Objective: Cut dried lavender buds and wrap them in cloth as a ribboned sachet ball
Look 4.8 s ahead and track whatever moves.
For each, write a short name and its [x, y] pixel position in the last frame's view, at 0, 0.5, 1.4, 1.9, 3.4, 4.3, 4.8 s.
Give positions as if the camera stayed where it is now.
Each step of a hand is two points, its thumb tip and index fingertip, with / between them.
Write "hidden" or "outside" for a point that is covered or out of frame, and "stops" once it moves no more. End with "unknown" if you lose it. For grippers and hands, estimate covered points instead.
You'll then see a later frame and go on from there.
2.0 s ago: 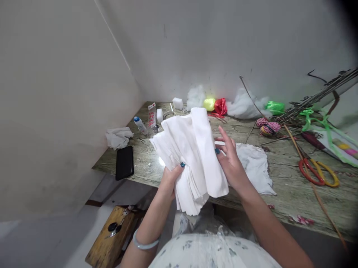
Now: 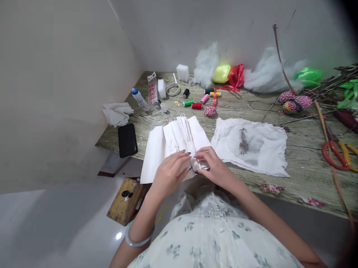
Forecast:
folded bundle of white cloth: [175, 143] [175, 143] [175, 145] [176, 144] [182, 144] [173, 149] [165, 125]
white cloth sheet: hidden hidden [198, 146] [207, 137] [229, 137] [215, 142] [206, 146]
left hand: [186, 167]/[190, 157] [194, 169]/[195, 160] [180, 163]/[181, 162] [208, 153]/[202, 144] [192, 131]/[195, 131] [170, 146]/[177, 147] unknown
right hand: [198, 169]/[194, 159] [202, 166]/[200, 161] [214, 163]/[211, 155] [221, 165]/[216, 165] [252, 138]/[249, 132] [244, 146]/[241, 141] [238, 149]/[233, 144]

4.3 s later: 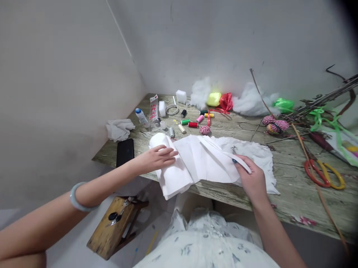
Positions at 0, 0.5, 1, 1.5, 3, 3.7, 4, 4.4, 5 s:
folded bundle of white cloth: [171, 165] [164, 141] [158, 117] [151, 91] stops
white cloth sheet: [210, 159] [202, 162] [193, 161] [192, 166] [220, 191] [233, 183] [221, 163] [221, 167] [218, 169]
right hand: [235, 163]/[233, 158] [230, 165]/[227, 161] [226, 170]/[219, 163] [215, 183]/[207, 176] [251, 179]/[247, 182] [297, 147]/[298, 145] [281, 150]/[282, 150] [267, 161]/[269, 158] [277, 168]/[278, 167]

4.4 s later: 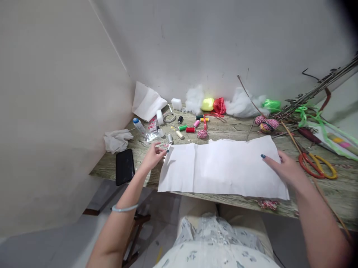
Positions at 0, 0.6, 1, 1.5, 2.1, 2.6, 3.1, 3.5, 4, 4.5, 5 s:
white cloth sheet: [223, 168] [220, 171] [211, 172] [208, 168] [214, 175] [214, 177] [214, 183] [217, 189] [214, 182] [211, 183] [216, 188]
left hand: [167, 151]/[162, 144] [150, 157]/[151, 160] [139, 158]/[139, 165] [143, 160]/[142, 161] [159, 158]/[157, 161] [208, 172]/[206, 162] [204, 172]/[202, 170] [182, 178]/[184, 172] [162, 172]/[168, 173] [184, 178]/[173, 176] [210, 187]/[203, 182]
right hand: [264, 158]/[266, 155] [275, 164]/[276, 164] [271, 165]/[272, 165] [272, 169]/[272, 168] [267, 175]/[272, 176] [270, 181]/[268, 172] [225, 177]/[225, 172] [251, 188]/[251, 185] [264, 193]/[256, 192] [251, 195]/[257, 197] [235, 198]/[239, 175]

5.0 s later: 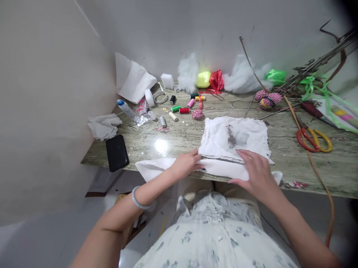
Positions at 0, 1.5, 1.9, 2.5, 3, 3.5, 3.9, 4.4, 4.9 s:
white cloth sheet: [210, 168] [217, 193] [227, 196] [247, 195] [249, 181] [226, 166] [201, 145] [187, 166] [195, 168]
torn white cloth piece: hidden hidden [200, 194] [185, 158] [115, 88] [124, 93] stops
left hand: [203, 168]/[197, 163] [220, 195]/[213, 210] [209, 176]/[200, 197] [179, 115]/[178, 120] [154, 86]/[145, 77] [215, 161]/[214, 152] [188, 147]/[183, 155] [159, 152]/[163, 153] [177, 154]/[178, 161]
right hand: [228, 176]/[233, 155] [215, 200]/[212, 209] [221, 174]/[228, 198] [243, 156]/[247, 175] [253, 164]/[248, 165] [241, 129]/[234, 120] [204, 169]/[207, 156] [209, 157]/[210, 159] [207, 162]/[212, 145]

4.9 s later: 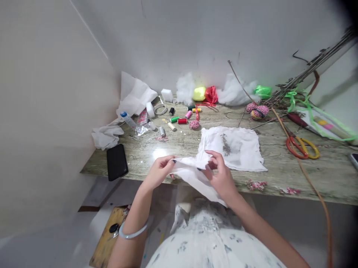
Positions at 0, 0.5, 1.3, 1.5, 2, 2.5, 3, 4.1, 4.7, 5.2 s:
white cloth sheet: [193, 175] [210, 195] [232, 211] [212, 170] [224, 186] [182, 162] [176, 151] [178, 171] stops
white cloth with cotton and lavender buds: [230, 147] [230, 147] [230, 147] [230, 147] [230, 147] [230, 147] [230, 147] [240, 144] [172, 149] [170, 152]
left hand: [176, 161]/[177, 168] [180, 184]/[176, 161] [216, 175]/[221, 182] [203, 136]/[192, 149] [192, 159]/[189, 172] [157, 143]/[155, 152] [180, 143]/[180, 131] [212, 136]/[212, 137] [147, 149]/[149, 152] [146, 152]/[140, 150]
right hand: [204, 169]/[209, 153] [225, 185]/[225, 185] [245, 193]/[255, 168] [240, 183]/[239, 174] [262, 162]/[262, 162] [220, 158]/[222, 147] [253, 148]/[260, 141] [265, 144]/[265, 144] [195, 143]/[194, 143] [193, 145]/[197, 136]

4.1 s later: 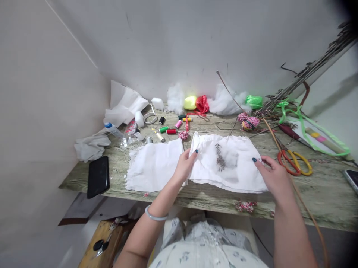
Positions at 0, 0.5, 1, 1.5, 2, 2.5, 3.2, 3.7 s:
white cloth sheet: [156, 165] [156, 165] [156, 165] [174, 193] [220, 190] hidden hidden hidden
white cloth with cotton and lavender buds: [225, 162] [154, 166] [153, 167] [175, 168] [220, 168] [220, 167] stops
left hand: [197, 152]/[199, 152] [130, 165]/[133, 167] [129, 167]/[124, 164] [148, 168]/[148, 169] [188, 162]/[186, 161] [211, 183]/[207, 177] [222, 185]/[220, 178] [223, 180]/[235, 173]
right hand: [253, 161]/[254, 160] [181, 158]/[181, 157] [180, 159]/[185, 149] [204, 162]/[203, 161] [248, 162]/[247, 161] [248, 181]/[253, 167] [245, 182]/[250, 172] [233, 185]/[229, 179]

